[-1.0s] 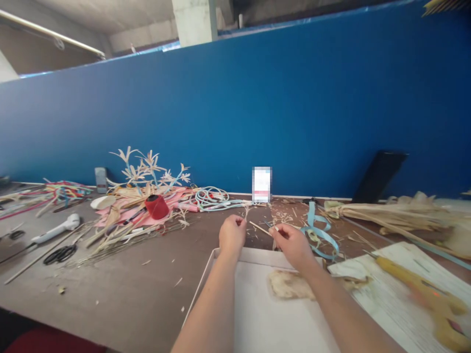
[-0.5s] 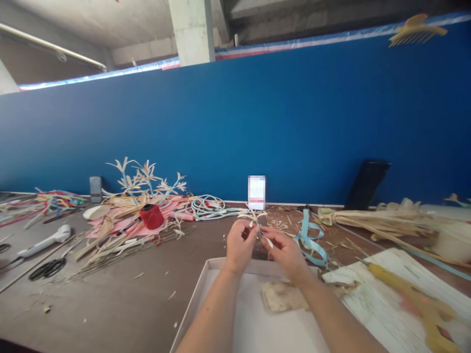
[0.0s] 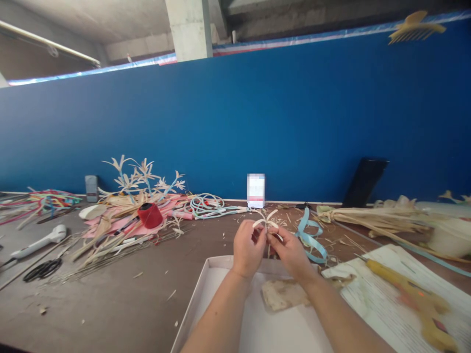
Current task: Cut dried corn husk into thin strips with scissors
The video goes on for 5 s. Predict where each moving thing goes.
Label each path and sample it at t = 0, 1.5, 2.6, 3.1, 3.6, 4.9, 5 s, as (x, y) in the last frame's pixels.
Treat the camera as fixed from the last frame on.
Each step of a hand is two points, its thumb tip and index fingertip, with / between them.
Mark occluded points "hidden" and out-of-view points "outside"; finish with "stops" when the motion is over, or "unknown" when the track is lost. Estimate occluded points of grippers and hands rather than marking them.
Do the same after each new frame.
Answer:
corn husk flower: (265, 221) (272, 223) (265, 220) (260, 220) (263, 224) (270, 231) (269, 231)
right hand: (268, 234)/(266, 237) (275, 234)/(271, 237) (272, 232)/(268, 233) (266, 236)/(261, 235) (266, 236)/(262, 236) (279, 226)/(275, 225) (279, 226)/(275, 225)

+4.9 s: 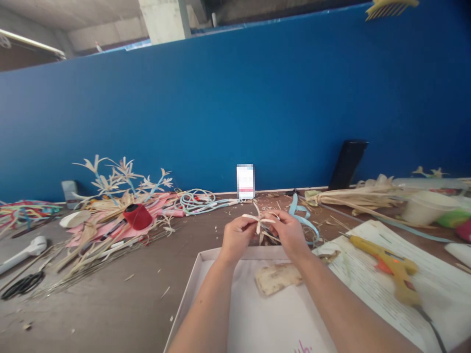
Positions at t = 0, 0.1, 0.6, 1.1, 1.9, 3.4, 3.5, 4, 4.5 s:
corn husk flower: (259, 220) (258, 220) (256, 224) (257, 220) (252, 216) (251, 221) (251, 221) (252, 221) (247, 215)
left hand: (258, 223)/(261, 220) (259, 222)/(261, 221) (263, 227)/(260, 218) (260, 224)/(260, 220) (254, 220)/(255, 220) (255, 226)/(254, 230) (256, 227)/(253, 230) (257, 225)/(254, 231) (251, 218)/(251, 221)
right hand: (267, 213)/(264, 213) (268, 214)/(264, 213) (266, 214)/(264, 217) (265, 215)/(263, 218) (267, 215)/(265, 212) (266, 223)/(265, 230) (266, 223)/(265, 228) (272, 216)/(276, 223) (263, 219)/(261, 219)

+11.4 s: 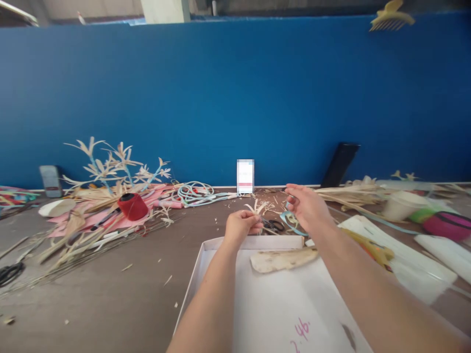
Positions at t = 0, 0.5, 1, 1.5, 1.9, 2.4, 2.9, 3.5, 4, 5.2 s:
yellow hot glue gun: (374, 250) (374, 250) (374, 250) (369, 247) (406, 219) (377, 215) (334, 220) (294, 225) (292, 224) hidden
right hand: (288, 190)/(290, 186) (381, 242)/(374, 235) unknown

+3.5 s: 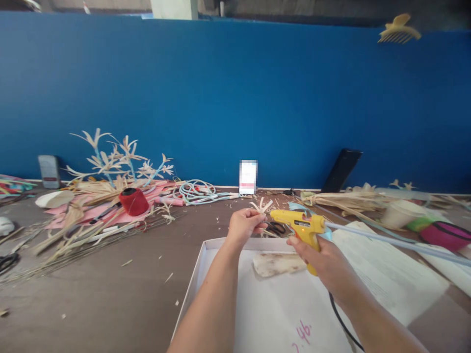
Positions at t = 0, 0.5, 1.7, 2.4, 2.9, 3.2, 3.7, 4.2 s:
corn husk flower: (262, 208) (263, 208) (262, 208) (261, 209) (262, 209) (262, 210) (251, 203) (251, 202)
yellow hot glue gun: (302, 227) (300, 226) hidden (376, 247) (370, 249) (372, 255) stops
left hand: (267, 215)/(264, 216) (268, 216)/(265, 216) (267, 214)/(264, 216) (265, 217)/(263, 218) (267, 217)/(264, 218) (267, 216)/(264, 218) (257, 208)/(255, 210) (257, 207)/(254, 209)

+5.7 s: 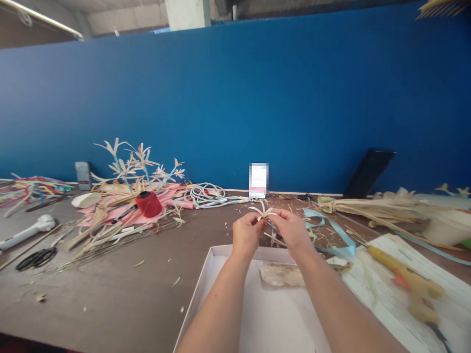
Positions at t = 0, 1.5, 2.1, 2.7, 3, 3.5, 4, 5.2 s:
right hand: (270, 214)/(267, 216) (277, 207)/(273, 209) (273, 210)/(274, 214) stops

